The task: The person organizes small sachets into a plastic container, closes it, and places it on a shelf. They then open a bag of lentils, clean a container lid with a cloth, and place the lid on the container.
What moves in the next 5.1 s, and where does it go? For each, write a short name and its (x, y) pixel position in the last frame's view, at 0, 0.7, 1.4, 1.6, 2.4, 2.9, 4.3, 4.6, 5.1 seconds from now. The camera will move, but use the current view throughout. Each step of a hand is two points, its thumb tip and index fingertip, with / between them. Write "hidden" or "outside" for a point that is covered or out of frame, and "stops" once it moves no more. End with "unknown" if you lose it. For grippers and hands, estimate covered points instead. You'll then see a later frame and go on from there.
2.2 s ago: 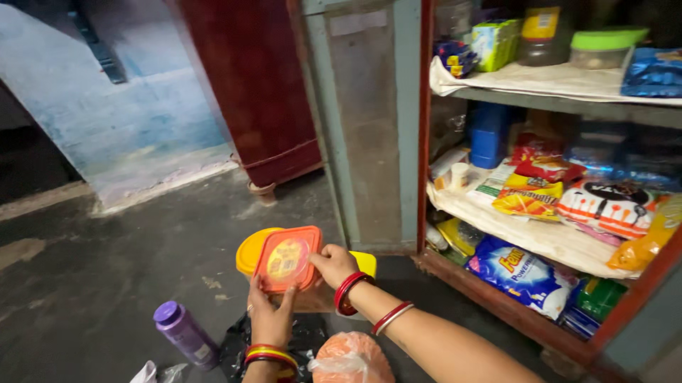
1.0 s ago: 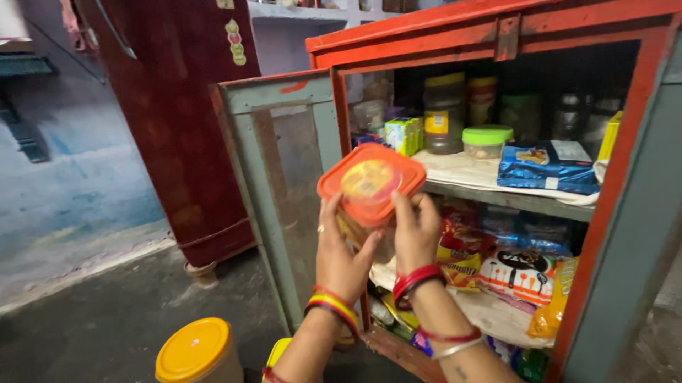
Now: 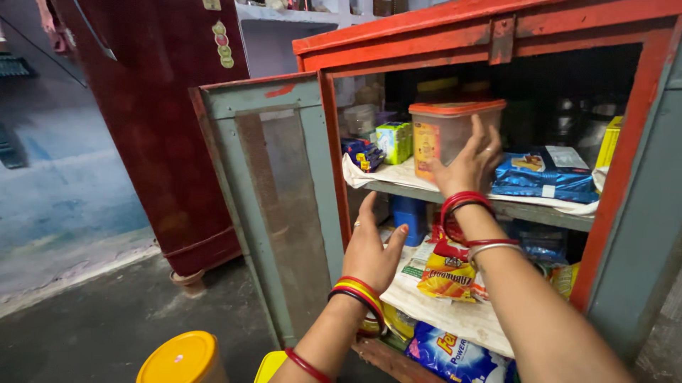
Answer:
clear container with orange lid: (453, 141) (445, 144) (466, 162) (512, 179) (499, 187) (503, 187) (595, 230) (589, 225) (589, 223)
shiny blue snack packet: (543, 176) (543, 176) (543, 176) (543, 176) (543, 176) hidden (508, 162) stops
left hand: (404, 228)/(368, 192) (404, 230)/(372, 198) (430, 212)/(422, 195) (446, 199)/(448, 189) (481, 212)/(464, 196) (483, 216)/(461, 197) (515, 193)/(519, 176) (510, 183)/(515, 169) (504, 176)/(510, 172)
right hand: (430, 163)/(478, 115) (427, 161)/(498, 110) (450, 184)/(532, 127) (486, 200)/(591, 142) (500, 202)/(564, 141) (507, 202)/(580, 135) (577, 260)/outside (569, 252)/(680, 200) (567, 252)/(679, 203)

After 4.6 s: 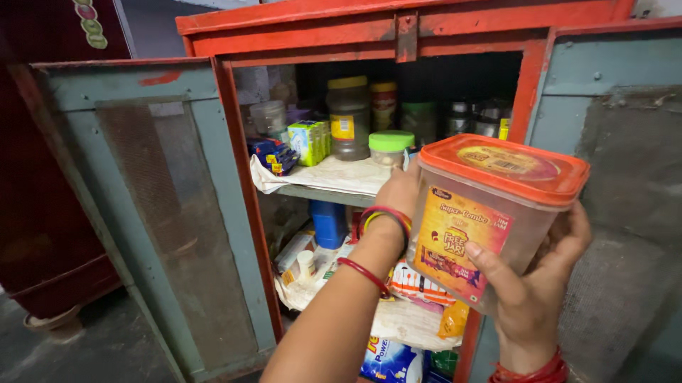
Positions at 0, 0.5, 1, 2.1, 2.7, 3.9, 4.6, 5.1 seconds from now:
clear container with orange lid: (492, 221) (491, 219) (522, 233) (469, 224) (406, 136) (448, 140) (455, 136) (455, 136)
shiny blue snack packet: (413, 155) (411, 153) (403, 179) (334, 170) (324, 169) stops
left hand: (416, 176)/(419, 163) (410, 169)/(416, 166) (359, 167)/(353, 165) (363, 199)/(372, 164) (358, 193)/(369, 170) stops
right hand: (477, 250)/(562, 192) (475, 250)/(561, 195) (507, 264)/(602, 200) (465, 254)/(547, 200) (397, 159)/(468, 102) (440, 181)/(438, 155) (418, 182)/(432, 169) (419, 184)/(435, 174)

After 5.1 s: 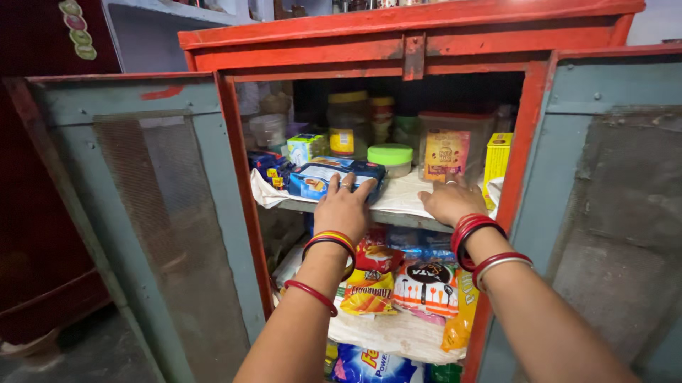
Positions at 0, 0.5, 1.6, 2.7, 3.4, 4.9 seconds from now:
shiny blue snack packet: (336, 179) (336, 180) (336, 180) (422, 112) (435, 100) hidden
left hand: (363, 206)/(373, 180) (363, 205)/(372, 181) (363, 197)/(365, 195) (416, 196)/(392, 154) (402, 197)/(378, 164) outside/(157, 367)
right hand: (423, 194)/(437, 183) (418, 193)/(444, 187) (399, 193)/(412, 172) (430, 129)/(412, 100) (433, 125)/(430, 117) outside/(174, 365)

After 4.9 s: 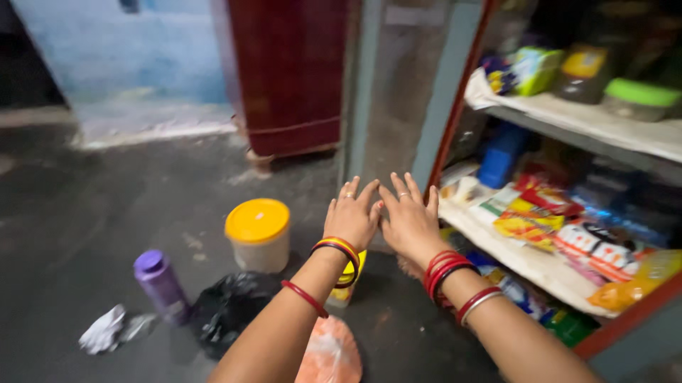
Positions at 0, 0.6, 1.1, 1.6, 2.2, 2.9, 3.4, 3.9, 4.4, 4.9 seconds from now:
plastic bag of red lentils: (330, 353) (330, 353) (330, 353) (330, 353) (330, 353) (327, 366) (326, 357) (324, 355) (337, 359) (337, 355)
left hand: (380, 205)/(374, 181) (294, 286)/(288, 266) (278, 334)/(273, 314) (274, 362)/(274, 337) (271, 374)/(274, 357) (305, 360)/(302, 335) (318, 368)/(316, 348) (332, 341)/(321, 321) (323, 314)/(324, 302) (339, 343)/(333, 334)
right hand: (384, 222)/(383, 186) (300, 299)/(296, 268) (308, 338)/(307, 303) (316, 363)/(316, 326) (319, 377)/(322, 342) (339, 349)/(350, 326) (331, 360)/(338, 339) (334, 331)/(334, 322) (343, 335)/(338, 311) (352, 341)/(338, 324)

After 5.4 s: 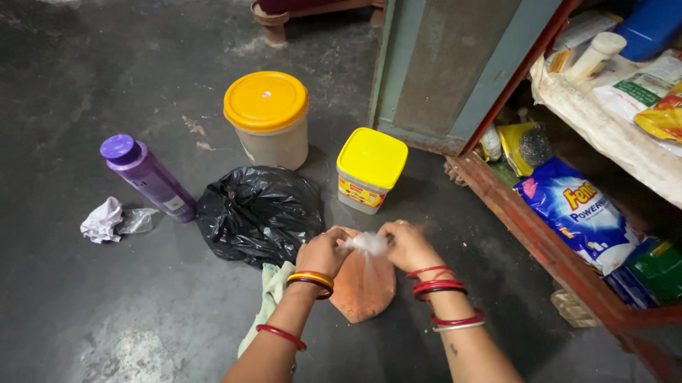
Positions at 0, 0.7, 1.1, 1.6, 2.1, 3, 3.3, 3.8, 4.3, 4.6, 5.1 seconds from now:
plastic bag of red lentils: (361, 278) (359, 277) (359, 278) (360, 281) (370, 260) (365, 261) (367, 265) (366, 271) stops
square container with yellow lid: (370, 170) (370, 170) (370, 170) (370, 170) (370, 170) (370, 170) (369, 172) (353, 150) (319, 156) (306, 175) (333, 177)
left hand: (353, 249)/(346, 242) (346, 249)/(346, 245) (341, 247)/(337, 246) (344, 246)/(339, 238) (322, 207)/(327, 205) (327, 252)/(328, 220) (338, 272)/(339, 237) (343, 303)/(342, 255) (310, 253)/(258, 216) (310, 265)/(214, 177) (360, 315)/(241, 187)
right hand: (373, 249)/(376, 237) (370, 253)/(364, 245) (372, 252)/(375, 248) (364, 261)/(359, 252) (420, 187)/(410, 199) (387, 219)/(395, 216) (380, 173)/(416, 160) (389, 174)/(383, 171) (371, 172)/(358, 161) (373, 182)/(353, 167) (422, 174)/(399, 161)

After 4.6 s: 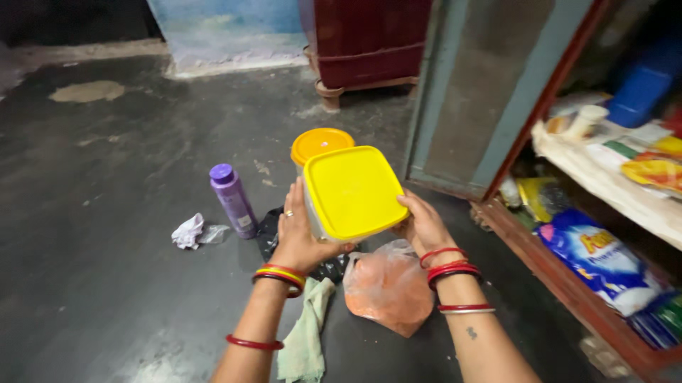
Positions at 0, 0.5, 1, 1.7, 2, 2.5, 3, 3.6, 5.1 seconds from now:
square container with yellow lid: (352, 196) (377, 201) (355, 242) (350, 252) (343, 256) (342, 259) (337, 261) (335, 261) (361, 271)
left hand: (351, 251)/(295, 181) (385, 272)/(324, 173) (393, 294)/(371, 200) (384, 301)/(372, 210) (379, 304)/(370, 211) (373, 305)/(371, 216) (366, 304)/(369, 216) (360, 307)/(375, 224) (370, 238)/(364, 218)
right hand: (402, 196)/(388, 186) (438, 192)/(422, 184) (392, 196)/(399, 171) (378, 214)/(389, 191) (379, 226)/(384, 195) (386, 232)/(387, 196) (391, 218)/(387, 198) (397, 222)/(395, 185) (408, 223)/(387, 236)

